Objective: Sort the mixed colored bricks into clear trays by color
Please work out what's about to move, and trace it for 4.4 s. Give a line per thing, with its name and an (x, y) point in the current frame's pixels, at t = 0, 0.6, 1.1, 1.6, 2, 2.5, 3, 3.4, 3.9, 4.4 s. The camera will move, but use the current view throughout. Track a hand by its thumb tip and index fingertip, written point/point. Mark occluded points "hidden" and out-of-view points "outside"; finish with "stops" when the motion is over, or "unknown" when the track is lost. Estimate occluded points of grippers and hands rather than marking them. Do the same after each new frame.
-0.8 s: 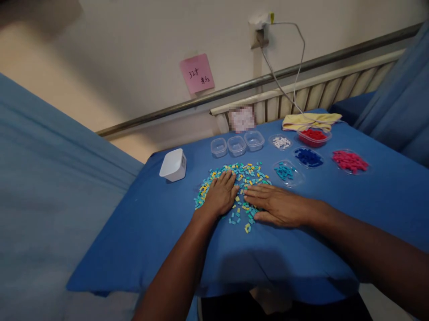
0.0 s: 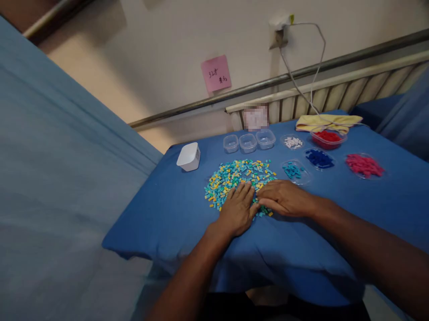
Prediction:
small teal brick: hidden hidden hidden hidden hidden hidden (237, 182) (238, 182) (290, 163) hidden
left hand: (261, 206)/(255, 189) (240, 201)/(238, 183) (232, 191)/(240, 187) (232, 188)/(234, 188) (222, 171)/(224, 169) (231, 180)/(233, 176) (236, 185)/(237, 184) (235, 184)/(237, 186) (198, 163)/(201, 166) (205, 166)/(208, 169)
right hand: (260, 204)/(254, 206) (266, 188)/(260, 174) (289, 183)/(293, 168) (289, 184)/(285, 177) (247, 194)/(242, 197) (245, 197)/(245, 200) (238, 182)/(238, 182) (238, 185)/(237, 181) (294, 167)/(290, 163) (243, 186)/(240, 187)

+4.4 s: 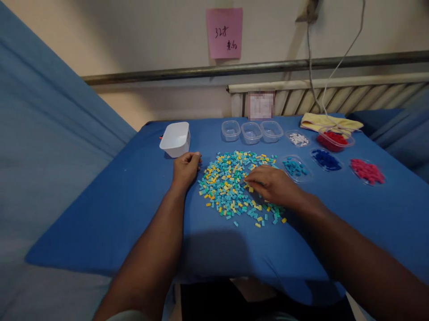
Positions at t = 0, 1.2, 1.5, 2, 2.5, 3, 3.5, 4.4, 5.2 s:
small teal brick: hidden (248, 178) (298, 161) hidden hidden hidden hidden hidden hidden
left hand: (200, 153)/(202, 159) (203, 156)/(205, 163) (205, 156)/(205, 163) (206, 156)/(206, 164) stops
right hand: (251, 183)/(245, 184) (256, 182)/(247, 181) (304, 163)/(299, 161) (244, 202)/(237, 205) (261, 185)/(254, 185) (260, 197)/(258, 199) (254, 188)/(250, 183) (249, 190)/(243, 190) (251, 202)/(247, 207)

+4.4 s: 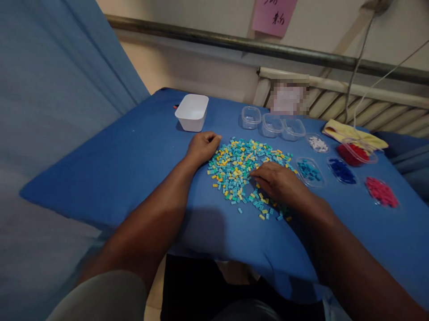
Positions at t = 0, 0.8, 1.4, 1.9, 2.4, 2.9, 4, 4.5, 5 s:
small teal brick: hidden hidden (239, 191) (296, 164) (317, 160) hidden hidden hidden hidden
small teal brick: hidden hidden hidden hidden hidden hidden (260, 178) (304, 160) hidden
right hand: (257, 179)/(250, 178) (258, 191)/(251, 195) (245, 193)/(240, 197) (294, 168)/(294, 164) (316, 164)/(314, 160) (311, 164)/(302, 160) (271, 185)/(261, 180) (306, 164)/(301, 161) (269, 173)/(261, 171)

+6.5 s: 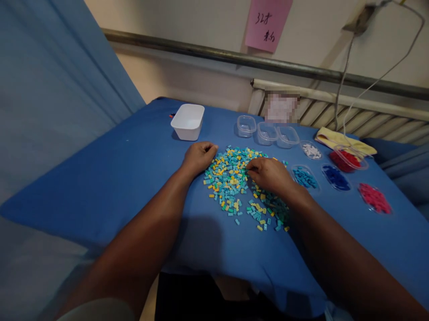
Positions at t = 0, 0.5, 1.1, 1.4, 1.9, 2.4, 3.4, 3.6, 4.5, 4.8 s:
small teal brick: (247, 169) (248, 168) (306, 169) hidden hidden hidden hidden hidden hidden hidden
small teal brick: hidden hidden hidden hidden hidden (261, 153) (308, 173) (307, 168) hidden hidden
right hand: (251, 172)/(247, 172) (254, 171)/(250, 170) (309, 169)/(310, 171) (274, 153)/(268, 151) (268, 159)/(260, 159) (267, 157)/(260, 155) (312, 175)/(310, 178) (308, 169)/(305, 169) (269, 177)/(262, 174) (266, 172)/(260, 169)

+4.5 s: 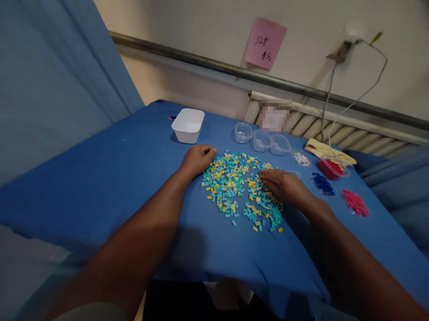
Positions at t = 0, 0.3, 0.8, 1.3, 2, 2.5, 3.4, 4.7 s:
right hand: (264, 182)/(257, 179) (261, 176)/(256, 174) (257, 182)/(248, 178) (259, 181)/(252, 177) (253, 164)/(247, 161) (250, 167)/(243, 167) (248, 168)/(242, 168) (308, 177)/(302, 171)

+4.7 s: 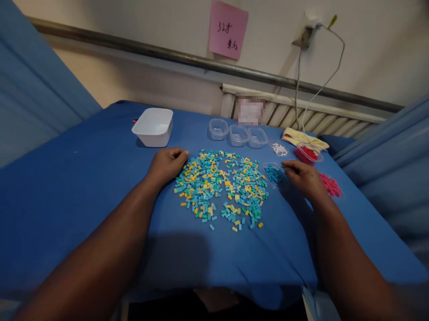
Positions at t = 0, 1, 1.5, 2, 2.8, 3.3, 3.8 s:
right hand: (286, 170)/(280, 164) (237, 183)/(232, 169) (207, 190)/(206, 172) (213, 212)/(207, 186) (222, 162)/(217, 158) (218, 160)/(212, 161) (219, 162)/(219, 159)

